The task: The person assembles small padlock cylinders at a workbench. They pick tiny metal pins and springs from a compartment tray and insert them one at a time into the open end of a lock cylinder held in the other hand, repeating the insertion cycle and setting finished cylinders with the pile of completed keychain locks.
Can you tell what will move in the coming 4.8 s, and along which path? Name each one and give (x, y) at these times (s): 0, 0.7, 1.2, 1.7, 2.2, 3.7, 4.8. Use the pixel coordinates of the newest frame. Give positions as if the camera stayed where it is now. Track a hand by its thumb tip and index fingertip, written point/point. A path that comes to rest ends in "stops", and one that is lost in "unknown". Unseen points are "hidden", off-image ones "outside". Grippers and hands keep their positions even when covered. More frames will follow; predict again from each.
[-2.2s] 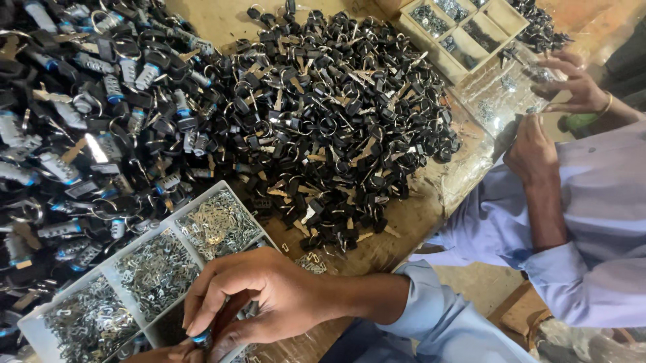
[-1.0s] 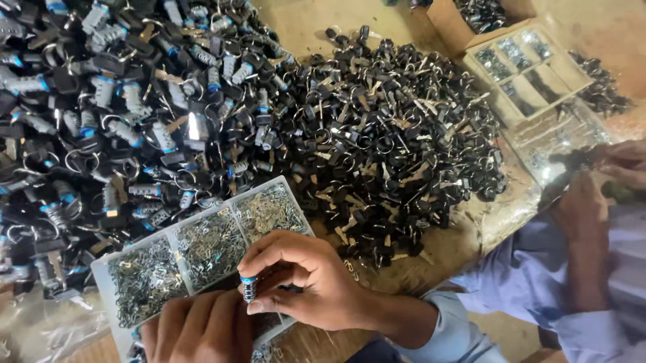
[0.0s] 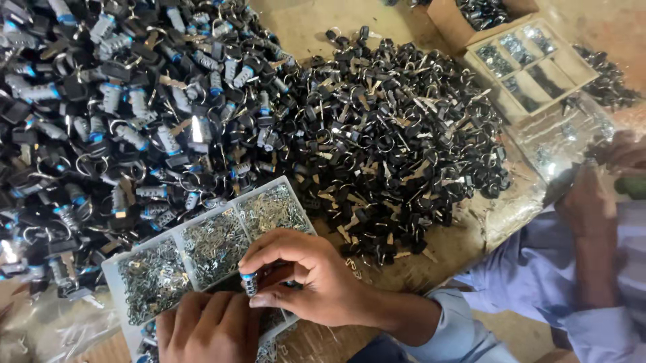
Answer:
gray lock cylinder with blue cap: (250, 284) (264, 286) (259, 310) (267, 264) (264, 291) (265, 298) (269, 299)
left hand: (251, 297)/(241, 294) (243, 301)/(235, 296) (255, 322)/(237, 317) (259, 300)/(244, 297) (244, 309)/(231, 300) (253, 319)/(231, 312) (251, 321)/(238, 319)
right hand: (255, 299)/(245, 268) (269, 300)/(263, 274) (270, 315)/(260, 301) (272, 283)/(262, 248) (271, 302)/(264, 274) (268, 318)/(266, 291) (270, 318)/(273, 288)

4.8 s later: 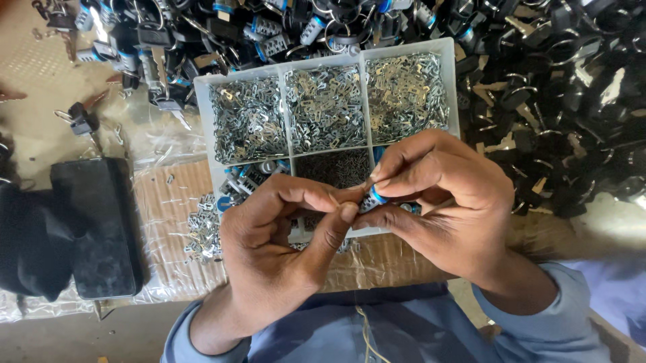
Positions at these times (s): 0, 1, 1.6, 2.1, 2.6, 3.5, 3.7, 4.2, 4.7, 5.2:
gray lock cylinder with blue cap: (373, 199) hidden (439, 302) (419, 307) (530, 246) (390, 321) (395, 313) (376, 310) (416, 319) (397, 312)
left hand: (345, 213)/(332, 205) (353, 229)/(335, 217) (473, 212)/(484, 196) (418, 206)/(418, 192) (437, 273)/(456, 259) (344, 299)/(344, 262) (343, 311)/(351, 292) (359, 324)/(361, 316) (365, 285)/(361, 253) (342, 304)/(342, 295)
right hand: (366, 219)/(384, 188) (359, 226)/(376, 210) (428, 319)/(449, 295) (415, 321)/(433, 298) (516, 264)/(558, 242) (387, 345)/(396, 312) (390, 335)/(399, 299) (379, 330)/(378, 300) (412, 339)/(418, 301) (393, 334)/(400, 294)

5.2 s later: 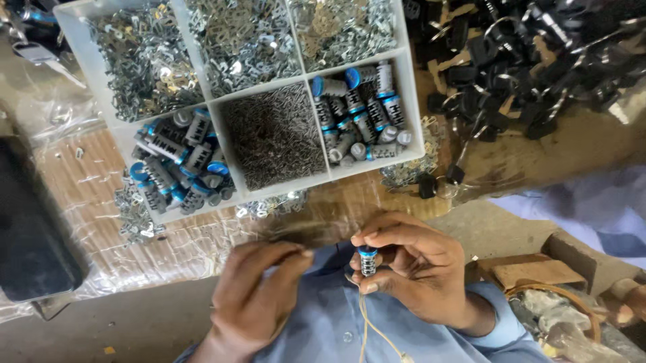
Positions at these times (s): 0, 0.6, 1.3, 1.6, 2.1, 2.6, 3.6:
gray lock cylinder with blue cap: (367, 261) (342, 272) (312, 285) (313, 283) (369, 260) (367, 266) (406, 258)
left hand: (310, 262)/(307, 253) (313, 302)/(297, 283) (224, 261)/(172, 234) (239, 272)/(224, 252) (308, 259)/(307, 255) (358, 268)/(355, 263) (359, 228)/(359, 184)
right hand: (366, 284)/(369, 243) (327, 307)/(313, 279) (316, 301)/(304, 269) (318, 303)/(306, 270) (366, 285)/(368, 245) (368, 285)/(366, 248) (407, 279)/(411, 245)

